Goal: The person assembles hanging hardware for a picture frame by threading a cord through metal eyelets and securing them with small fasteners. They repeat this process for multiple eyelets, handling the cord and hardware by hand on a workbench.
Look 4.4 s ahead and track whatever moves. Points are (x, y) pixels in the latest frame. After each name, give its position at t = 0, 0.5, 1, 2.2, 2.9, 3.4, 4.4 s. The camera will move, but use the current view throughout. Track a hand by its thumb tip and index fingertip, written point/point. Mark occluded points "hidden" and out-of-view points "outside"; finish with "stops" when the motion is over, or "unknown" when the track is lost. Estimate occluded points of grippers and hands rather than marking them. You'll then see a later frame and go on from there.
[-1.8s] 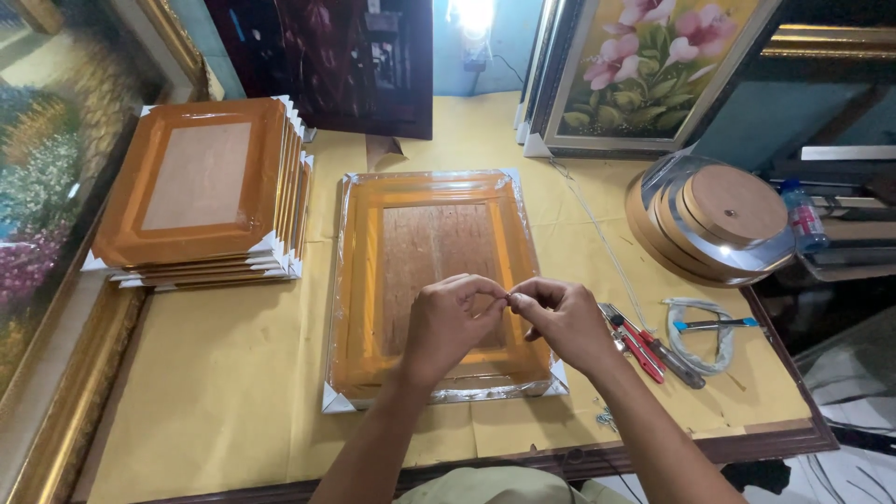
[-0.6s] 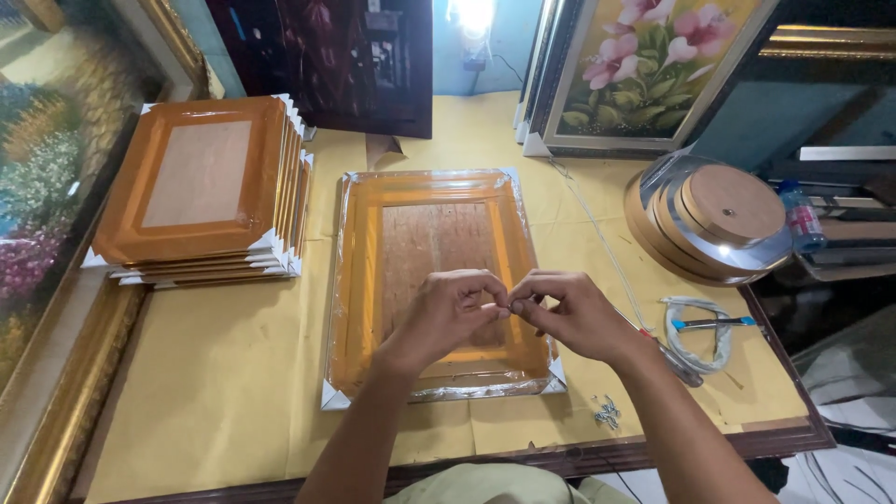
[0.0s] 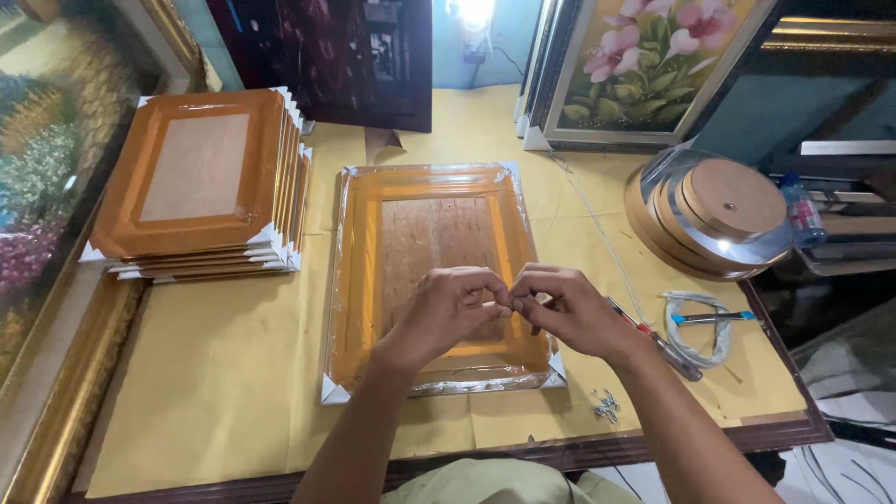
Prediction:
small metal eyelet hanger: (510, 305) (511, 306) (518, 303) (524, 297) (508, 289) (516, 287) (506, 285)
left hand: (504, 309)/(508, 304) (506, 312)/(510, 306) (505, 306)/(515, 299) (513, 302)/(513, 297) (505, 291)/(499, 283) (509, 291)/(505, 286) (504, 291)/(498, 286)
right hand: (514, 303)/(520, 313) (511, 303)/(514, 316) (525, 311)/(526, 311) (532, 300)/(528, 304) (514, 288)/(519, 297) (521, 292)/(523, 298) (512, 293)/(506, 258)

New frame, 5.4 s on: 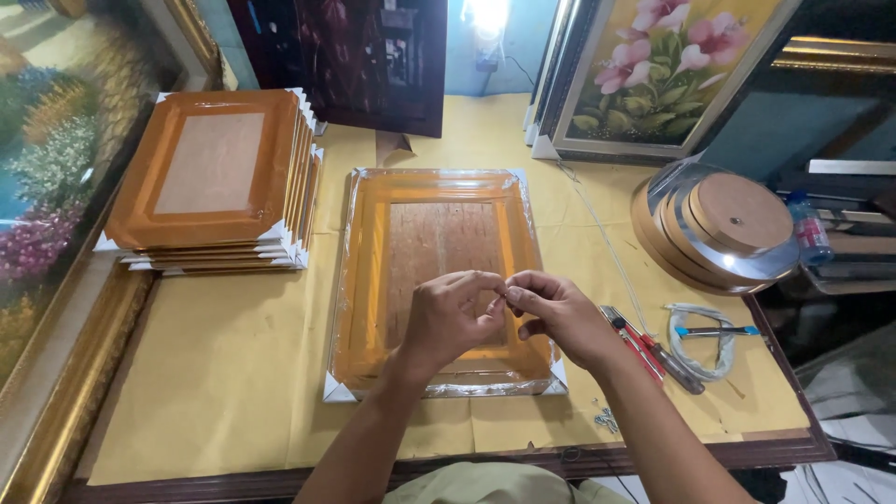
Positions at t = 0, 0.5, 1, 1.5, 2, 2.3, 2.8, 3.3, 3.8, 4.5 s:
small metal eyelet hanger: (504, 293) (511, 310) (515, 312) (509, 305) (511, 309) (518, 307) (516, 299) (516, 296) (523, 298) (523, 297)
left hand: (500, 300)/(505, 287) (509, 312)/(503, 305) (512, 316)/(511, 307) (508, 310)/(503, 301) (511, 323)/(504, 311) (508, 311)/(510, 302) (508, 296)/(512, 292) (510, 293)/(513, 291) (518, 299)/(513, 292) (517, 299)/(515, 297)
right hand: (505, 292)/(498, 292) (509, 306)/(500, 306) (513, 309)/(506, 306) (512, 306)/(512, 301) (512, 309)/(498, 309) (522, 308)/(512, 310) (522, 301)/(516, 303) (519, 293)/(517, 305) (528, 299)/(524, 302) (529, 293)/(521, 297)

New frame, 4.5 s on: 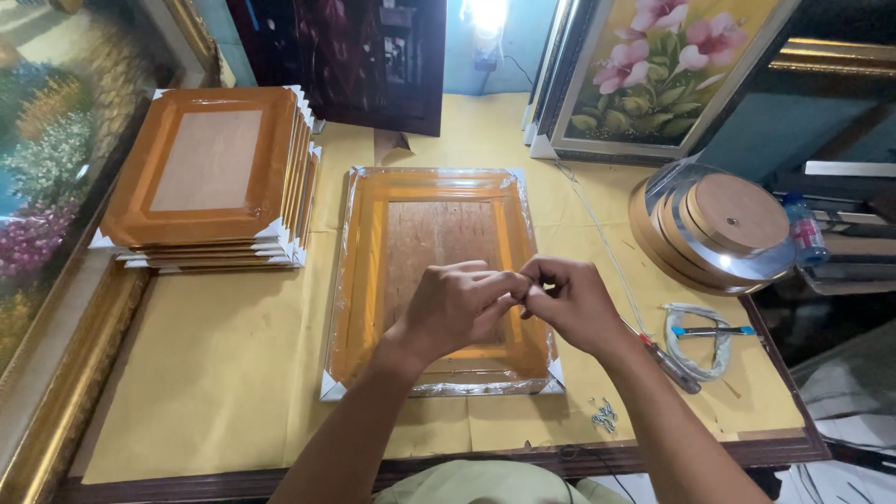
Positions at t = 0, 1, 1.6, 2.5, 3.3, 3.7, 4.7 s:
thin hanging cord: hidden hidden hidden hidden (456, 320) (456, 354) (455, 306)
small metal eyelet hanger: (522, 297) (517, 297) (511, 294) (472, 304) (460, 317) (444, 326) (433, 335)
left hand: (516, 299)/(514, 297) (509, 299)/(513, 293) (509, 294)/(504, 289) (469, 311)/(469, 302) (453, 320)/(454, 312) (438, 327)/(442, 324) (460, 308)/(461, 298)
right hand: (528, 292)/(520, 297) (523, 298)/(515, 296) (523, 288)/(515, 290) (482, 306)/(478, 300) (470, 323)/(465, 318) (472, 324)/(468, 321) (465, 315)/(465, 306)

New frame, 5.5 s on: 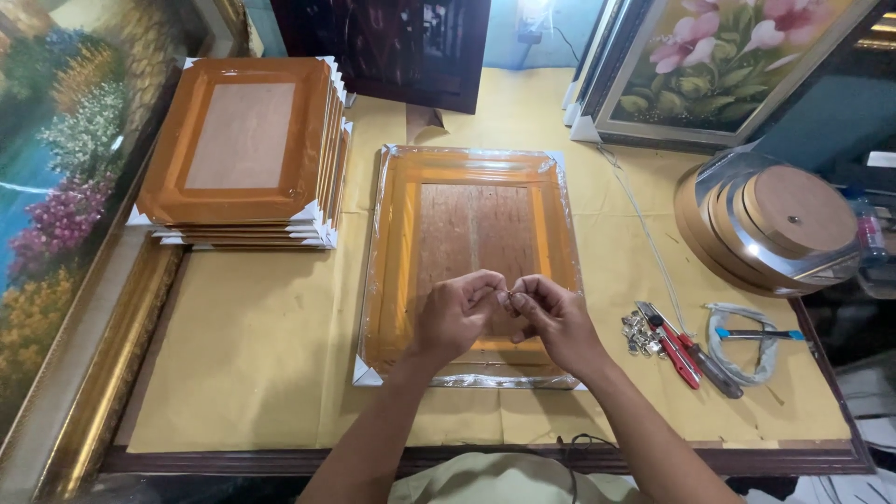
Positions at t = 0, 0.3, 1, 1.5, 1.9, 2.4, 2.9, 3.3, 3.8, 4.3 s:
thin hanging cord: hidden hidden (481, 363) (488, 365) (488, 364) (485, 361) (482, 361) (486, 319) (489, 316) (497, 330)
small metal eyelet hanger: (508, 295) (510, 300) (505, 314) (504, 325) (499, 327) (489, 329) (486, 326) (493, 317) (495, 317) (501, 328)
left hand: (501, 298)/(506, 294) (493, 300)/(502, 296) (445, 321)/(449, 325) (439, 314)/(442, 309) (462, 339)/(467, 332) (460, 327)/(467, 331) (466, 325)/(472, 331) (477, 322)/(479, 324) (481, 318)/(486, 317) (488, 332)/(500, 333)
right hand: (515, 298)/(508, 296) (513, 299)/(506, 302) (506, 315)/(505, 313) (506, 321)/(501, 316) (501, 326)/(497, 315) (489, 332)/(490, 315) (488, 326)/(489, 310) (500, 321)/(497, 302) (502, 325)/(495, 304) (502, 331)/(509, 323)

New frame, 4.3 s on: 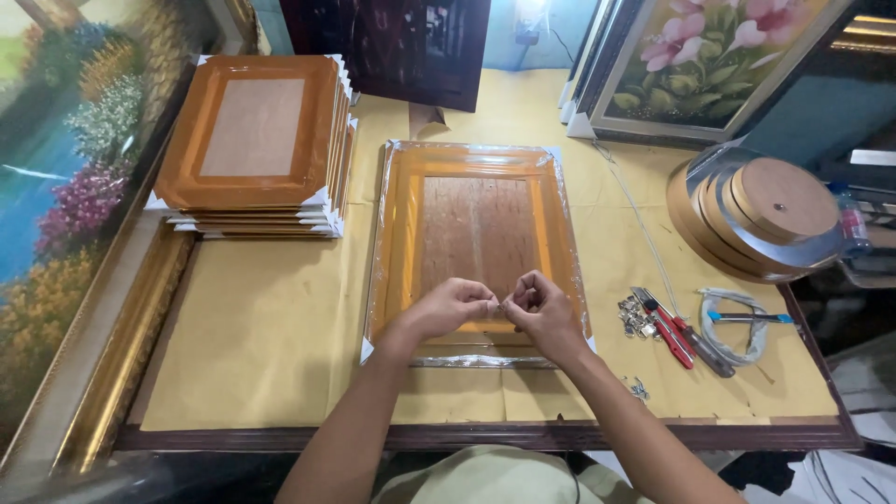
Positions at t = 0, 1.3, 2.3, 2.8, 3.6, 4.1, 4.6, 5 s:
thin hanging cord: (500, 305) (529, 294) (506, 288) (466, 298) (431, 318) (530, 345) (713, 388) hidden
small metal eyelet hanger: (504, 304) (533, 296) (507, 289) (468, 299) (450, 312) (566, 344) (728, 394) hidden
left hand: (492, 306)/(503, 307) (529, 302)/(532, 301) (498, 285)/(504, 284) (462, 303)/(462, 297) (411, 311)/(415, 308) (499, 336)/(499, 332) (702, 382)/(696, 382) (698, 386)/(695, 389)
right hand: (504, 306)/(512, 299) (539, 303)/(532, 295) (511, 291)/(509, 299) (470, 300)/(472, 308) (451, 305)/(458, 304) (564, 344)/(562, 350) (727, 396)/(725, 397) (742, 399)/(734, 393)

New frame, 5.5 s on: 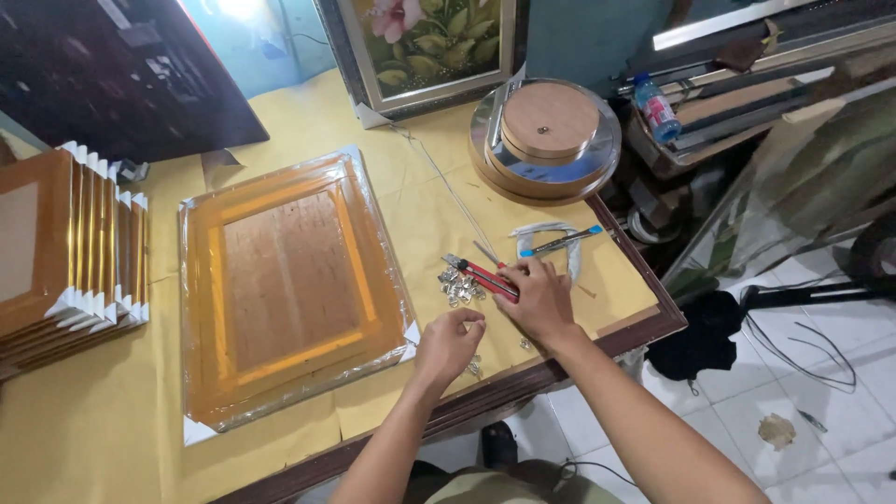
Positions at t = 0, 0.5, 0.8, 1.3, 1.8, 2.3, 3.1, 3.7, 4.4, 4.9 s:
thin hanging cord: hidden hidden hidden hidden (229, 341) (240, 304) (238, 284) (251, 286) (246, 291) (244, 284)
small metal eyelet hanger: hidden hidden hidden hidden (230, 340) (242, 305) (241, 288) (255, 289) (253, 289) (247, 286)
red utility knife: (483, 279) (503, 254) (494, 257) stops
small red screwdriver: (497, 262) (518, 248) stops
left hand: (479, 325)/(483, 322) (460, 312)/(467, 300) (439, 313)/(468, 303) (323, 345)/(334, 304) (222, 349)/(234, 336) (227, 315)/(244, 306) (221, 298)/(226, 295) (238, 297)/(244, 301) (243, 297)/(248, 292) (225, 298)/(229, 295)
right hand: (497, 297)/(500, 278) (512, 280)/(519, 257) (497, 290)/(493, 282) (330, 333)/(324, 323) (235, 348)/(236, 329) (241, 311)/(250, 293) (246, 286)/(255, 288) (259, 289)/(265, 287) stops

